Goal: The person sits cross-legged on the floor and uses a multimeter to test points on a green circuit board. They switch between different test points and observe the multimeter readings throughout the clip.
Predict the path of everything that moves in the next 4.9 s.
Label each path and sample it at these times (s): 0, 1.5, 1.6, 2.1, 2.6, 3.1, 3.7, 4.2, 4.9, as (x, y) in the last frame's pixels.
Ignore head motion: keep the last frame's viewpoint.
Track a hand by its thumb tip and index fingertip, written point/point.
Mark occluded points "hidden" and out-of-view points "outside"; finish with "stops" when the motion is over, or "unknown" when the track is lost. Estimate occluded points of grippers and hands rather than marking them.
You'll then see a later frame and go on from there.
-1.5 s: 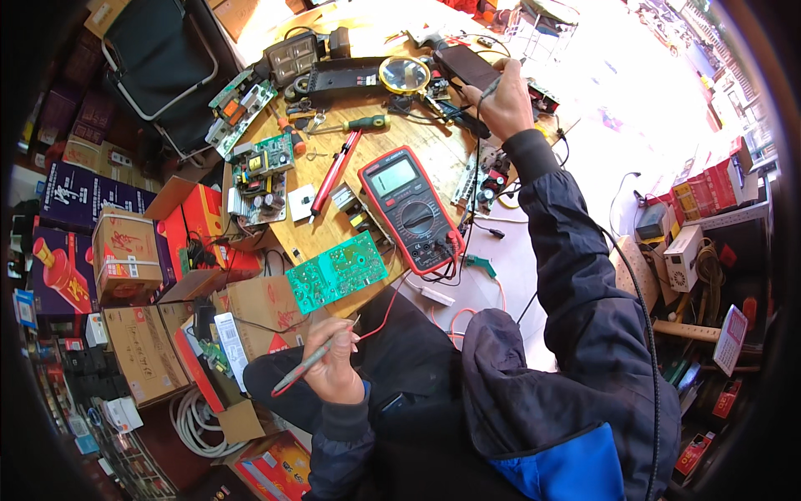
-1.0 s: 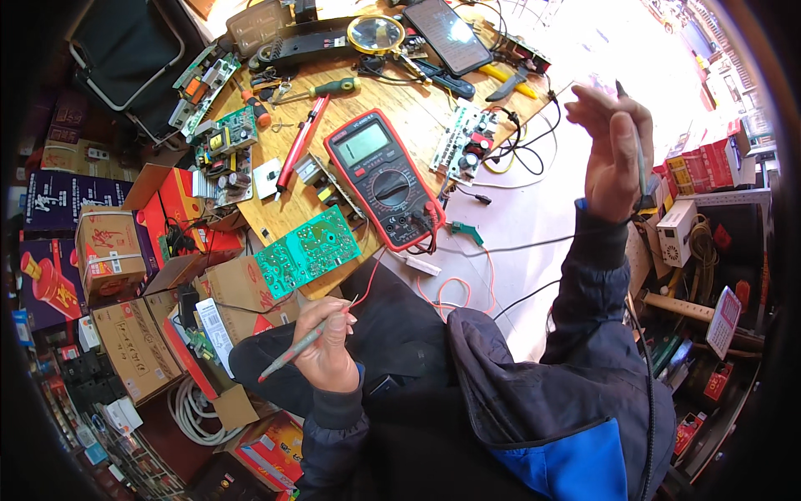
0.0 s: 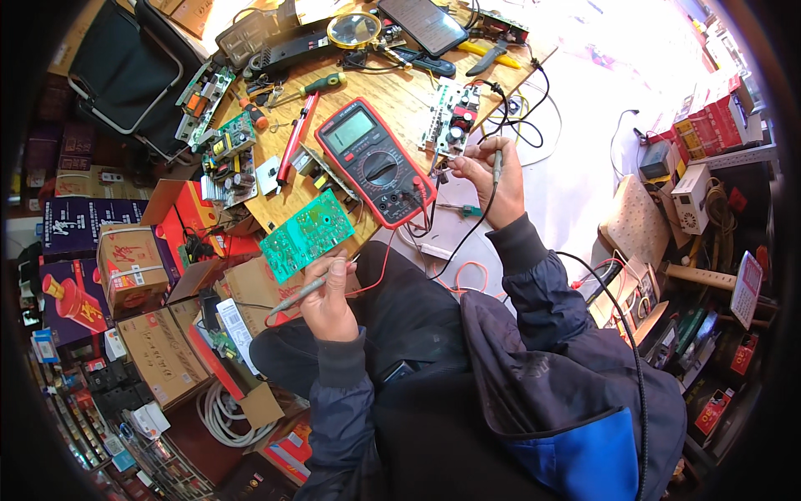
grey test probe with red lead: (304, 291) (311, 308) (311, 308) (312, 305) (315, 304) (318, 299) (310, 283) (351, 147) (388, 120)
grey test probe with black lead: (498, 163) (498, 113) (499, 115) (511, 109) (479, 79) (460, 74) (451, 70) (486, 77) (509, 128)
green circuit board with components: (452, 118) (454, 123) (454, 122) (458, 127) (451, 116) (444, 110) (433, 104) (437, 101) (446, 92)
left hand: (334, 263)/(340, 259) (347, 284)/(351, 277) (346, 284)/(351, 277) (347, 280)/(352, 274) (350, 279)/(355, 272) (352, 275)/(359, 268) (346, 251)/(354, 241) (401, 121)/(408, 122) (426, 112)/(423, 118)
right hand: (460, 159)/(480, 147) (474, 131)/(479, 109) (476, 131)/(480, 110) (489, 129)/(487, 102) (458, 101)/(470, 75) (441, 98)/(454, 68) (430, 89)/(446, 56) (455, 82)/(459, 51) (478, 118)/(477, 107)

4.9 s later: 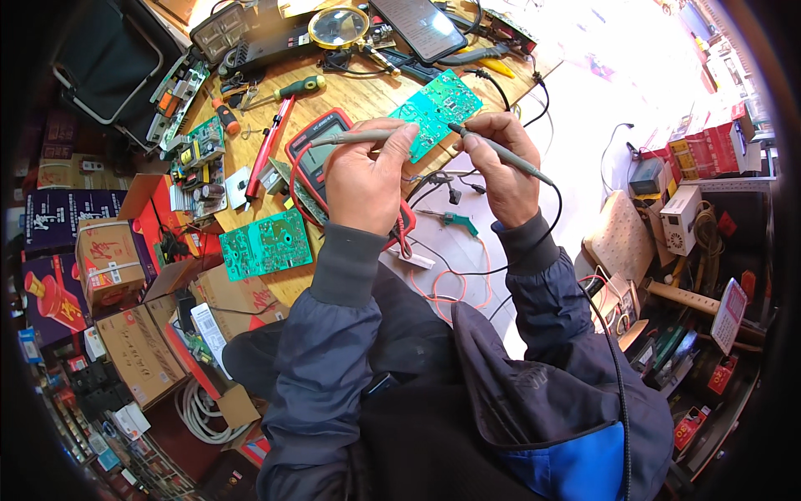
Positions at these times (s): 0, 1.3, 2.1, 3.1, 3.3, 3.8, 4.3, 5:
grey test probe with red lead: (368, 135) (379, 121) (380, 121) (403, 117) (405, 117) (404, 116) (405, 116) (394, 119)
grey test probe with black lead: (503, 153) (484, 185) (482, 180) (488, 170) stops
left hand: (411, 130)/(407, 135) (419, 122)/(415, 132) (418, 123)/(413, 133) (426, 120)/(419, 133) (429, 119)/(423, 133) (432, 118)/(427, 132) (431, 119)/(426, 133) (423, 123)/(417, 131)
right hand: (469, 139)/(469, 126) (450, 170)/(452, 158) (447, 169)/(448, 153) (460, 161)/(458, 148) stops

